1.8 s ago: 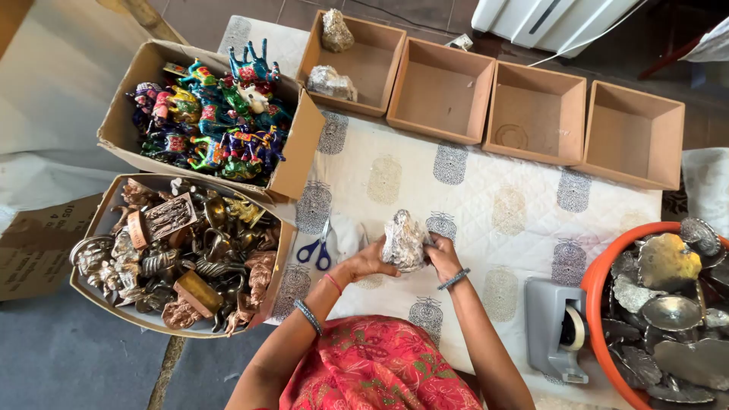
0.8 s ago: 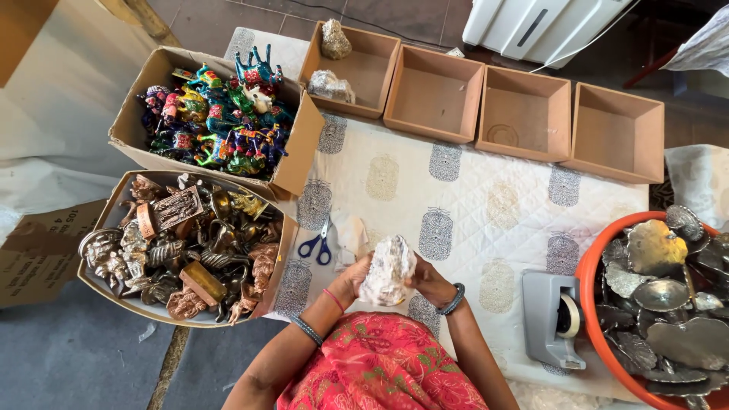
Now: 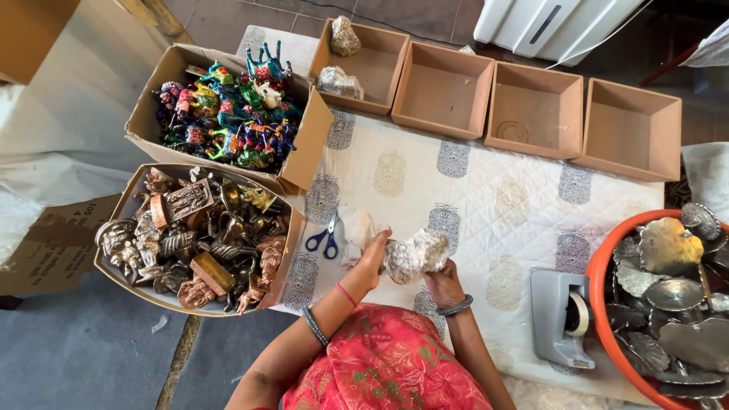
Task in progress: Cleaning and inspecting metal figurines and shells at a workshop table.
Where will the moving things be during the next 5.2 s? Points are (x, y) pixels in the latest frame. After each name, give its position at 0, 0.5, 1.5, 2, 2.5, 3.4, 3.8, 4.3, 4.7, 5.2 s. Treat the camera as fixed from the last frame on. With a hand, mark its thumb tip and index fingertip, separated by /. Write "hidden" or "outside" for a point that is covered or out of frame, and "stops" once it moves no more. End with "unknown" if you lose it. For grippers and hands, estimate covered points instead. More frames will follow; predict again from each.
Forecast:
silver figurine in clear plastic wrap: (416, 255) (426, 241) (437, 242) (435, 238) (418, 229) (411, 220) (413, 226) (420, 224) (412, 232) (415, 234)
left hand: (389, 230)/(391, 235) (397, 259)/(405, 255) (417, 259)/(404, 253) (393, 246)/(400, 241) (395, 225)/(406, 222) (391, 233)/(403, 231) (393, 233)/(406, 231) (407, 239)/(397, 239) (407, 242)/(400, 235) (412, 247)/(405, 236)
right hand: (425, 267)/(424, 249) (440, 250)/(444, 234) (443, 252)/(443, 229) (441, 249)/(445, 231) (431, 239)/(432, 231) (421, 248)/(425, 237) (414, 249)/(445, 211) (414, 240)/(413, 236) (407, 251)/(418, 238) (426, 252)/(443, 234)

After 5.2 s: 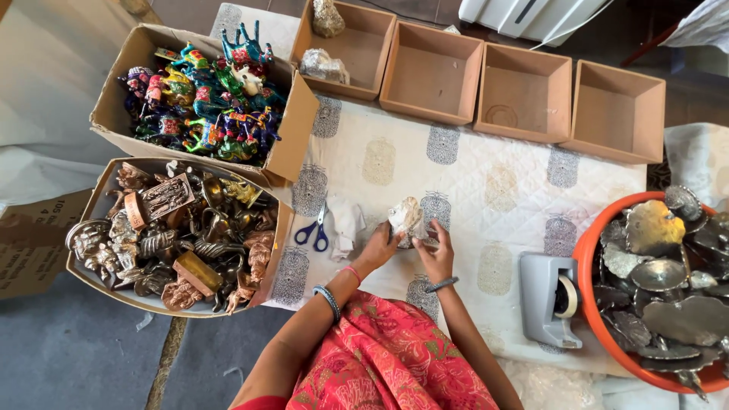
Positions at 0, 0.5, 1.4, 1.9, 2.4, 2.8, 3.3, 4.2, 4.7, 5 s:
left hand: (402, 233)/(394, 222) (403, 233)/(383, 212) (402, 236)/(389, 211) (401, 235)/(389, 213) (400, 235)/(395, 216) (401, 233)/(396, 215) (402, 232)/(391, 212) stops
right hand: (416, 238)/(433, 219) (403, 255)/(405, 238) (404, 221)/(413, 230) (403, 220)/(408, 220) (404, 226)/(410, 219) (421, 232)/(419, 228) (408, 247)/(410, 239) (410, 235)/(409, 236) (419, 225)/(425, 230) (406, 216)/(416, 230)

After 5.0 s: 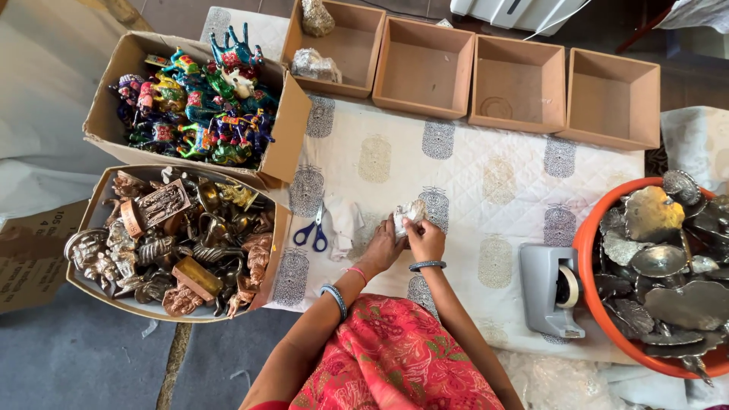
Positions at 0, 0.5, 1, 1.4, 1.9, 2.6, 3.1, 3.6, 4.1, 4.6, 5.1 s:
right hand: (404, 219)/(415, 233) (432, 232)/(431, 243) (586, 337)/(588, 331) (575, 327)/(574, 322) (578, 323)/(579, 323) (571, 346)/(568, 347) (498, 316)/(507, 320) (398, 219)/(407, 222) (412, 230)/(419, 230) (409, 231)/(418, 238) (439, 261)/(441, 260)

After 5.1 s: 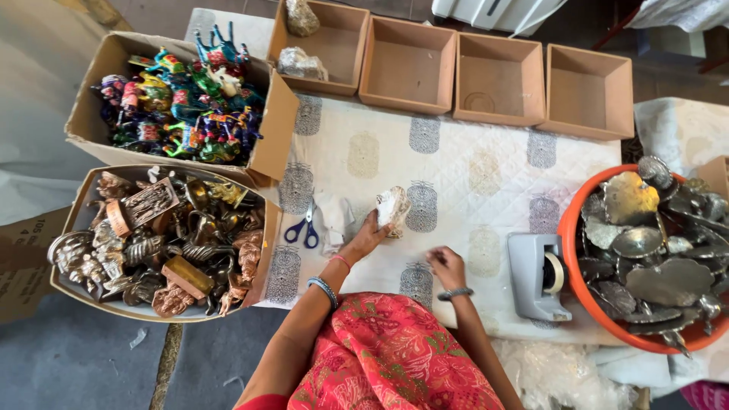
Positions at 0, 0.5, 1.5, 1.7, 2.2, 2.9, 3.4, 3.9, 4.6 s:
left hand: (393, 225)/(384, 208) (394, 225)/(379, 211) (393, 223)/(380, 209) (391, 223)/(376, 210) (393, 224)/(382, 208) (395, 227)/(381, 208) (393, 225)/(382, 210) (388, 219)/(374, 207) (383, 212)/(378, 210)
right hand: (428, 254)/(429, 253) (589, 316)/(591, 315) (571, 330)/(568, 330) (564, 331)/(563, 326) (499, 300)/(499, 306) (400, 213)/(404, 219) (400, 213)/(404, 218) (415, 226)/(416, 221) (401, 240)/(399, 219)

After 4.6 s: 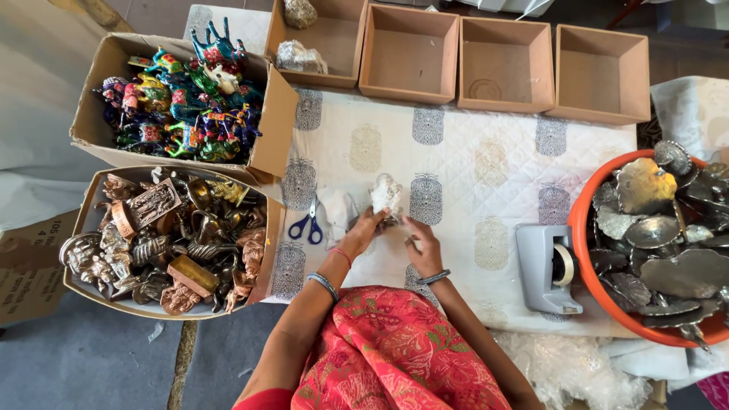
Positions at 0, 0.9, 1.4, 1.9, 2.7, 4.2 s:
silver figurine in clear plastic wrap: (386, 198) (407, 222) (410, 220) (413, 217) (414, 210) (415, 210)
left hand: (388, 208)/(384, 206) (389, 207)/(384, 217) (404, 213)/(403, 203) (406, 210)/(407, 202) (390, 240)/(385, 216) (396, 212)/(397, 211)
right hand: (406, 237)/(404, 216) (416, 213)/(425, 209) (418, 216)/(425, 201) (416, 234)/(419, 228) (417, 211)/(427, 198) (419, 210)/(429, 200)

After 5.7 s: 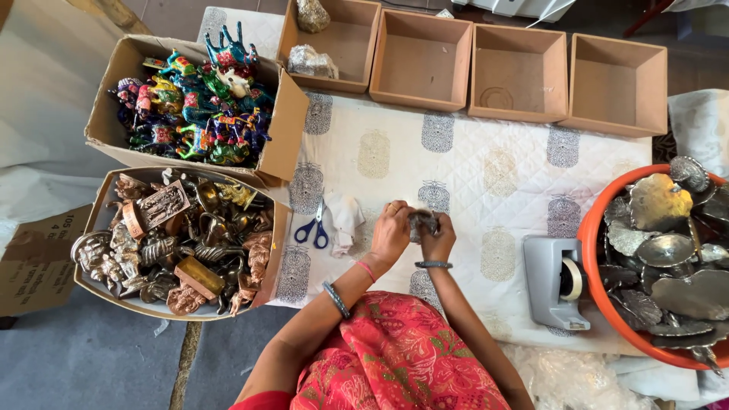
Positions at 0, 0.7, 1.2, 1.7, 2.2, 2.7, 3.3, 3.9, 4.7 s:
silver figurine in clear plastic wrap: (420, 223) (401, 223) (400, 219) (400, 219) (402, 218) (404, 217) stops
left hand: (405, 222)/(414, 210) (392, 256)/(393, 232) (397, 253)/(401, 230) (392, 246)/(394, 230) (401, 254)/(405, 233) (396, 247)/(404, 231) (393, 247)/(407, 235) (404, 243)/(409, 229) (403, 248)/(408, 226)
right hand: (422, 224)/(428, 218) (408, 247)/(422, 220) (408, 247)/(408, 227) (407, 242)/(405, 230) (410, 239)/(412, 233) (418, 246)/(419, 222) (573, 326)/(577, 318) (582, 314)/(581, 310) (585, 342)/(581, 339)

